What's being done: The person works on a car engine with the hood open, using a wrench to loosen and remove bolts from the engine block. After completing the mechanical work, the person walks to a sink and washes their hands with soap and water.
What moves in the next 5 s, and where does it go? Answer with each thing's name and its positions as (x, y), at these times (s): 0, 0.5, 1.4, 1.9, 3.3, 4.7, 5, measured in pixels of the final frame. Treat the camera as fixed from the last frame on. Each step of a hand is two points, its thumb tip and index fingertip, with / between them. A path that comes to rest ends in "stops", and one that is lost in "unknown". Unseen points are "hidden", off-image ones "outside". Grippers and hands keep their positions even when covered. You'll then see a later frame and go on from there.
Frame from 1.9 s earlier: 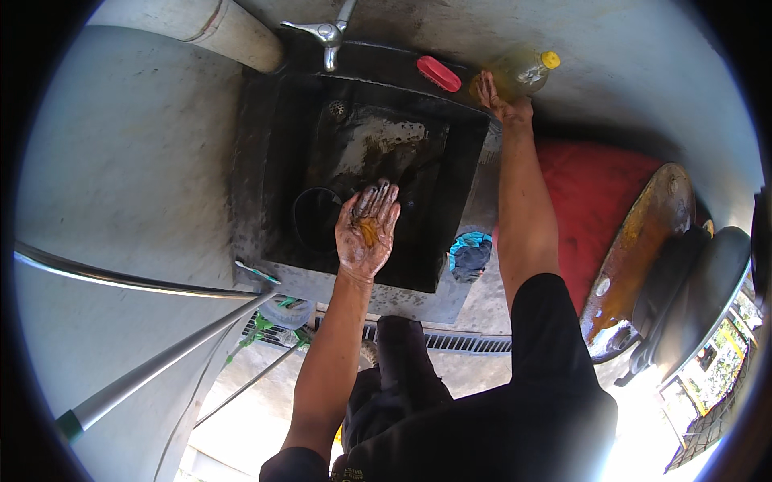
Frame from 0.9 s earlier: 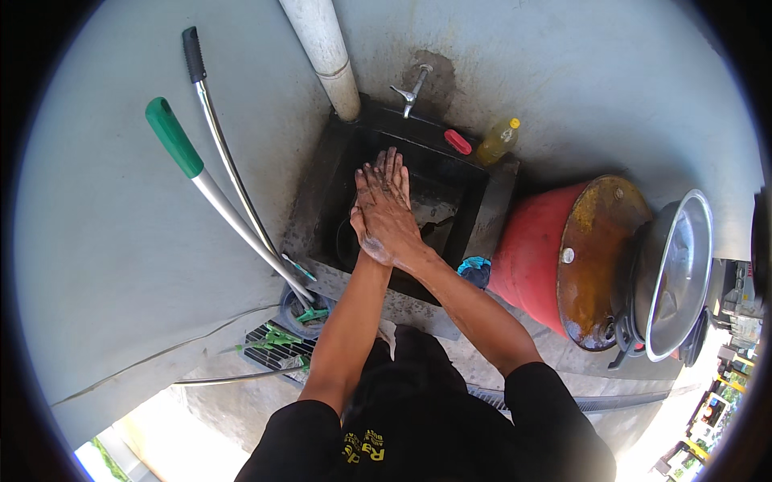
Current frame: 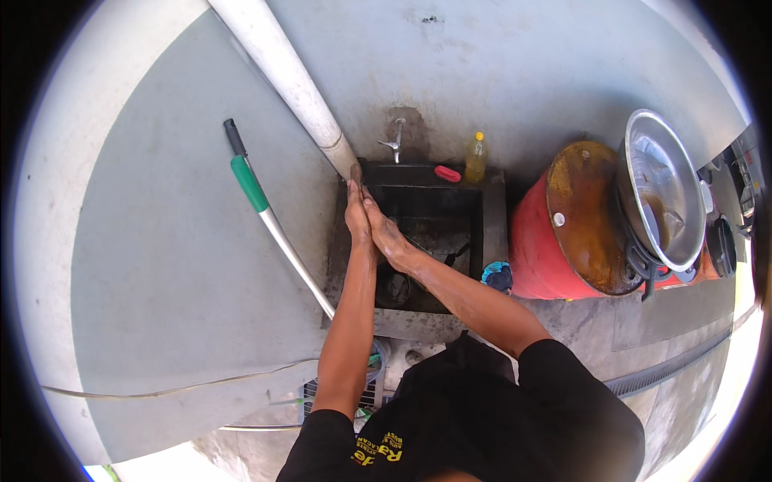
left hand: (361, 187)/(361, 170) (433, 191)/(419, 173) (381, 179)/(386, 177) (367, 182)/(375, 176) (413, 222)/(409, 190) (355, 213)/(365, 207) (375, 221)/(382, 225)
right hand: (373, 195)/(363, 185) (421, 179)/(393, 178) (382, 225)/(369, 192) (381, 226)/(372, 200) (391, 185)/(394, 187) (345, 253)/(338, 236) (356, 260)/(356, 262)

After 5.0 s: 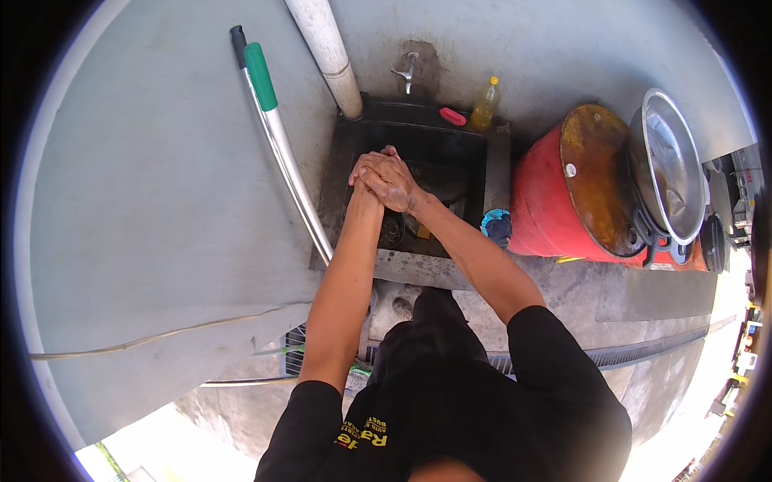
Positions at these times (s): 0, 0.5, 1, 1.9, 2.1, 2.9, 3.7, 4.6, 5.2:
left hand: (373, 149)/(380, 153) (384, 138)/(391, 145) (412, 131)/(412, 140) (400, 99)/(412, 97) (401, 101)/(411, 97) (407, 100)/(414, 103) (400, 98)/(405, 103) (404, 109)/(413, 109) (392, 101)/(402, 94)
right hand: (357, 184)/(354, 188) (406, 118)/(380, 116) (388, 121)/(386, 120) (392, 83)/(393, 80) (391, 84)/(390, 85) (408, 115)/(407, 120) (390, 114)/(389, 114) (403, 112)/(403, 109) (399, 119)/(392, 119)

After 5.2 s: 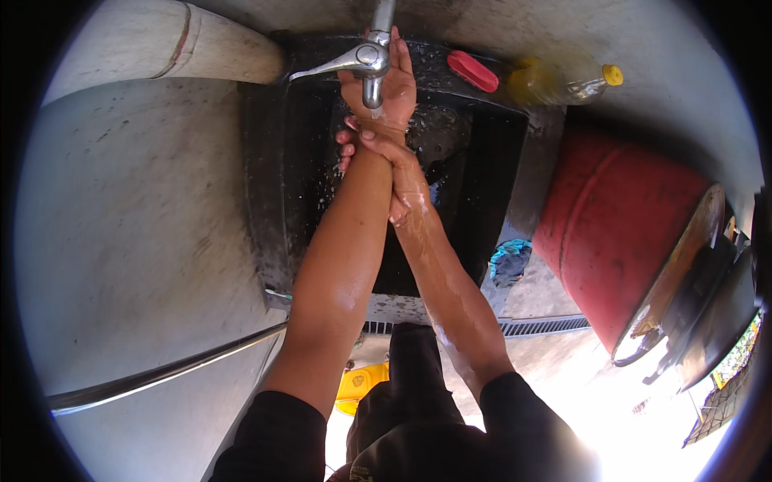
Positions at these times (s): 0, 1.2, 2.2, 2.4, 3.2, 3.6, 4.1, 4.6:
chrome faucet lever handle: (351, 61) (351, 61) (351, 61) (351, 61) (351, 61) (359, 31) (417, 140) (417, 140)
left hand: (355, 53)/(382, 32) (427, 91)/(423, 86) (431, 112)/(428, 117) (456, 143)/(444, 144) (379, 79)/(395, 68) (329, 149)/(383, 140) (322, 360)/(313, 346) (330, 383)/(325, 378)
right hand: (370, 131)/(353, 119) (334, 196)/(320, 185) (370, 46)/(368, 48) (340, 72)/(347, 65) (391, 47)/(391, 32) (331, 52)/(357, 39) (530, 361)/(534, 345) (577, 415)/(591, 414)

